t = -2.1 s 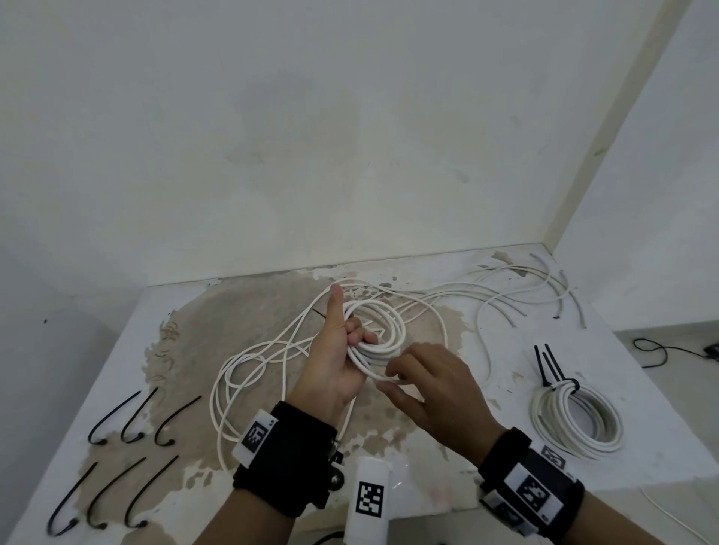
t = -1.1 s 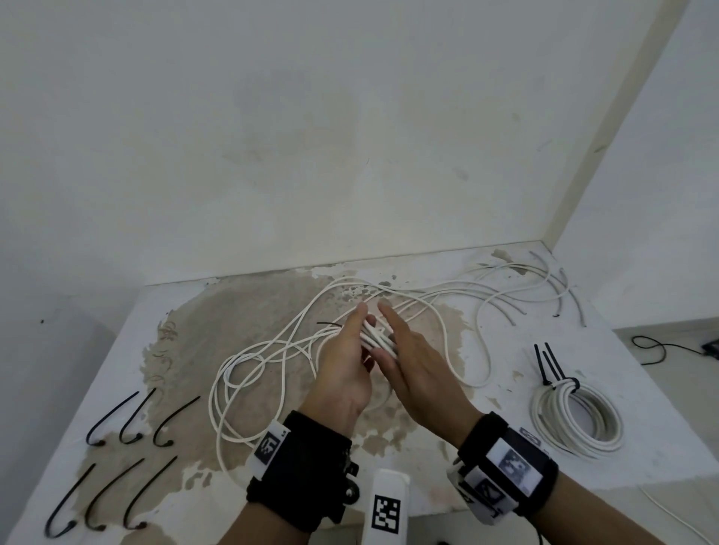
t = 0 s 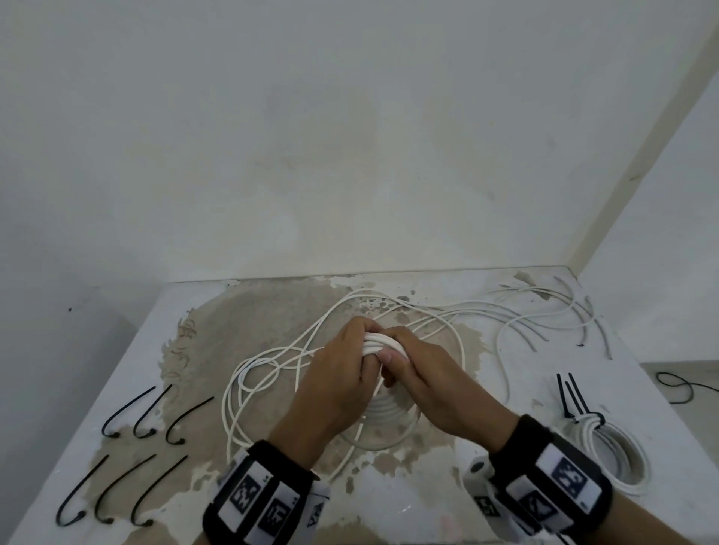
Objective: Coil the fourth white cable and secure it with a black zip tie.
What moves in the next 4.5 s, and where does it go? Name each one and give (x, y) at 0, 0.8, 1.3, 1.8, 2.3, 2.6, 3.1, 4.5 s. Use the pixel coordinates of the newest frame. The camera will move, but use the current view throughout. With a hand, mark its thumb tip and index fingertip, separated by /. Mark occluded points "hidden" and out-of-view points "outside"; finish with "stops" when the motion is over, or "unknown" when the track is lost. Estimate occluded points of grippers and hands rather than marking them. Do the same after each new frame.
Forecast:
white cable: (383, 382) (366, 379) (353, 378) (333, 389) (309, 392) (300, 400) (303, 425) (399, 369)
black zip tie: (153, 487) (153, 487) (153, 487) (153, 487) (153, 487) (153, 487) (164, 487) (382, 406)
left hand: (367, 349)/(378, 335) (330, 326)/(352, 363) (317, 327)/(348, 342) (304, 333)/(318, 365) (294, 334)/(314, 356) (185, 412)/(204, 407) (141, 527)/(145, 523) (377, 348)/(378, 357)
right hand: (385, 353)/(371, 348) (381, 334)/(369, 362) (372, 330)/(354, 373) (347, 346)/(314, 382) (316, 340)/(303, 389) (298, 353)/(315, 381) (305, 377)/(319, 407) (411, 334)/(408, 377)

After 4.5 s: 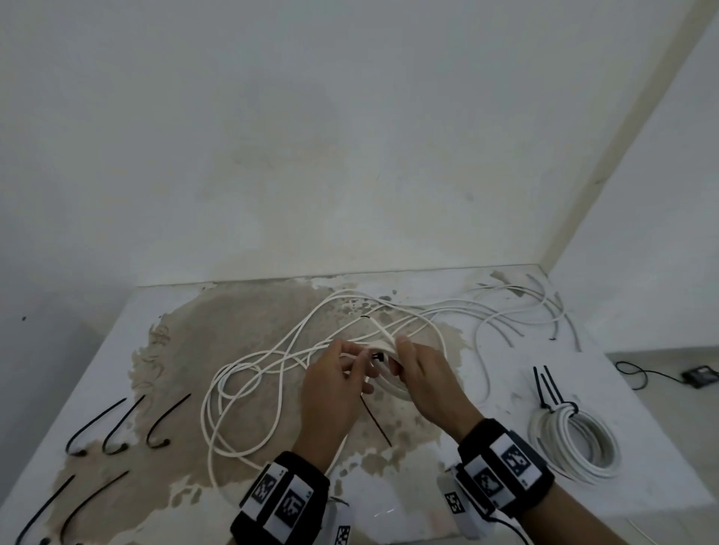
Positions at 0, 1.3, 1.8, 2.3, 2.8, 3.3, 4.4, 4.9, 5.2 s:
white cable: (389, 369) (388, 338) (390, 340) (384, 344) (381, 349) (375, 353) (366, 355) (366, 357) (375, 372)
black zip tie: (371, 407) (360, 383) (365, 385) (370, 334) (381, 325) (376, 328) (367, 333) (370, 341) (365, 356)
left hand: (365, 348)/(367, 357) (377, 357)/(391, 351) (380, 361)/(385, 357) (377, 341)/(389, 356) (366, 323)/(358, 360) (358, 328)/(343, 359) (355, 326)/(343, 354) (362, 332)/(362, 358) (369, 333)/(375, 346)
right hand: (400, 333)/(398, 376) (379, 342)/(382, 343) (384, 345)/(384, 344) (388, 329)/(387, 351) (388, 326)/(380, 344) (384, 327)/(377, 346) (372, 337)/(369, 349) (371, 344)/(367, 360) (376, 347)/(375, 367)

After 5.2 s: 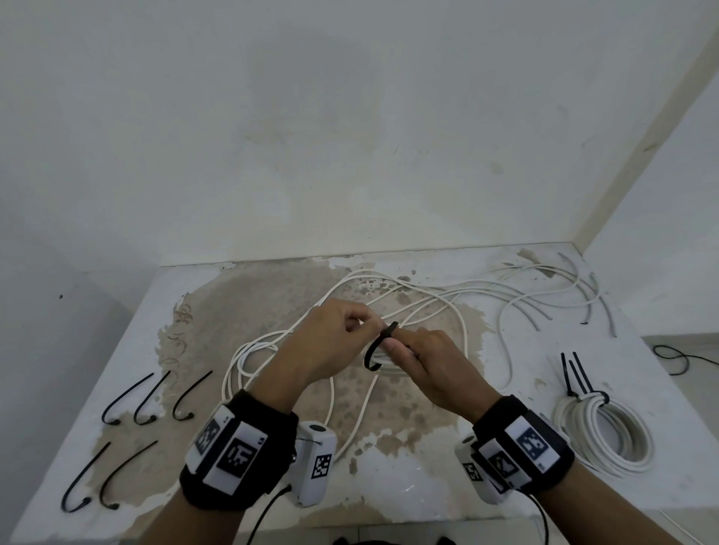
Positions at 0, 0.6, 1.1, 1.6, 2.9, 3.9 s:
white cable: (388, 360) (391, 362) (400, 363) (390, 368) (433, 290) (483, 347)
black zip tie: (377, 343) (384, 330) (399, 304) (388, 293) (434, 268) (493, 277)
left hand: (382, 319)/(387, 333) (392, 284)/(386, 297) (391, 312)/(391, 331) (382, 311)/(387, 333) (433, 305)/(415, 283) (480, 294)/(465, 327)
right hand: (388, 334)/(388, 354) (389, 335)/(396, 362) (407, 307)/(395, 342) (422, 282)/(396, 306) (467, 242)/(445, 260) (495, 270)/(494, 292)

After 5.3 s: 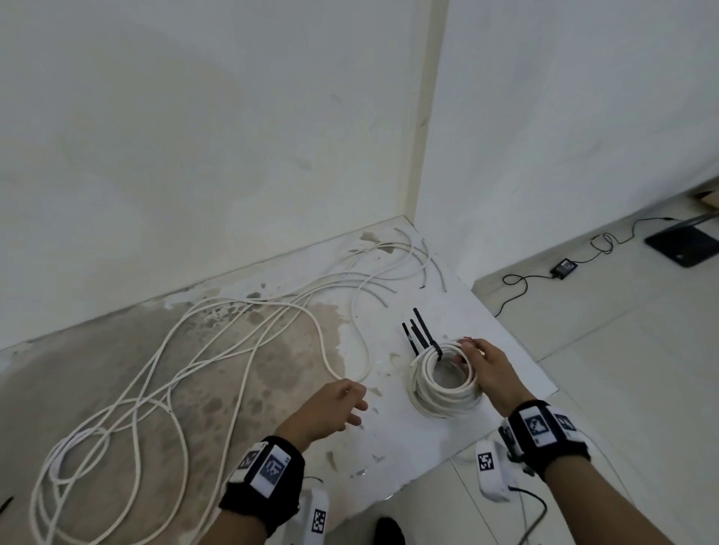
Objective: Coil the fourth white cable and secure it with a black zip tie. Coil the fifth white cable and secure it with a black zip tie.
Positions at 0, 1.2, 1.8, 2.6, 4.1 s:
white cable: (303, 311) (303, 311) (250, 312) (168, 411) (133, 347)
left hand: (362, 385)/(367, 393) (379, 283)/(376, 271) (338, 291)/(347, 300) (26, 334)/(72, 328) (48, 325)/(103, 319)
right hand: (464, 346)/(456, 346) (421, 368)/(432, 361) (424, 375)/(443, 348) (233, 411)/(241, 441) (75, 392)/(67, 406)

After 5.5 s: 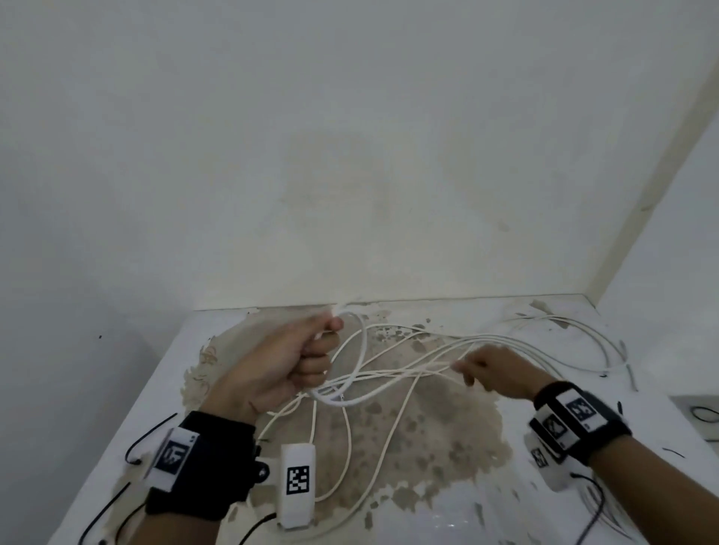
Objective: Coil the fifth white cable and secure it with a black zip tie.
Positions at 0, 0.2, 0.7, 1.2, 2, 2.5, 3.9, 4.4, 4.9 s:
white cable: (348, 371) (384, 377) (371, 332) (365, 367) (345, 302) (376, 351) (362, 318) (352, 310) (364, 307)
left hand: (330, 317)/(330, 329) (370, 331)/(390, 346) (344, 291)/(368, 281) (349, 332)/(381, 336) (313, 263)/(334, 249) (381, 331)/(398, 337) (333, 279)/(349, 271) (314, 276)/(328, 267) (309, 277)/(320, 265)
right hand: (453, 366)/(473, 388) (434, 296)/(432, 322) (401, 388)/(392, 422) (449, 348)/(486, 361) (401, 403)/(404, 434) (413, 308)/(427, 321) (406, 353)/(403, 367) (418, 352)/(406, 339) (450, 318)/(441, 308)

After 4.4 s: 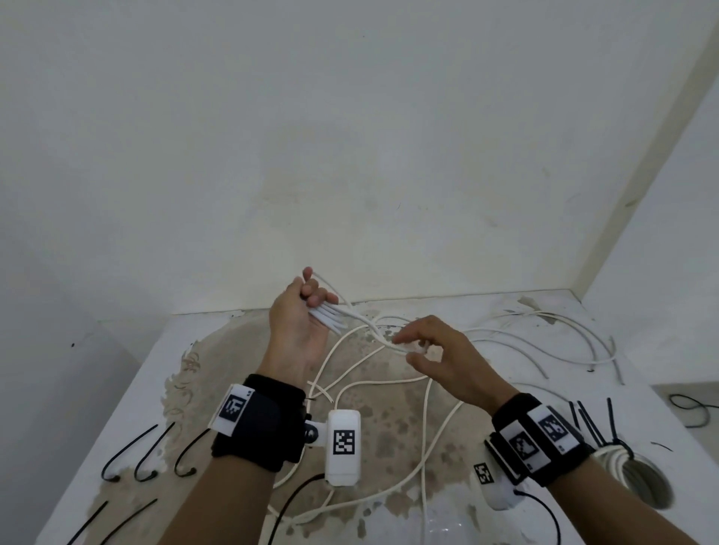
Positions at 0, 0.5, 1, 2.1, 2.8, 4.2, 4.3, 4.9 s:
white cable: (340, 315) (352, 311) (351, 312) (345, 325) (393, 365) (401, 337) (413, 345) (413, 370)
left hand: (300, 279)/(314, 269) (294, 281)/(305, 268) (294, 287)/(304, 272) (322, 281)/(330, 280) (413, 341)/(426, 355) (365, 296)/(381, 334) (400, 309)/(399, 346) (387, 302)/(415, 327)
right hand: (409, 356)/(397, 344) (442, 321)/(432, 310) (430, 322)/(431, 314) (390, 399)/(390, 420) (461, 302)/(453, 315) (445, 341)/(437, 318) (451, 329)/(440, 303) (432, 346)/(422, 309)

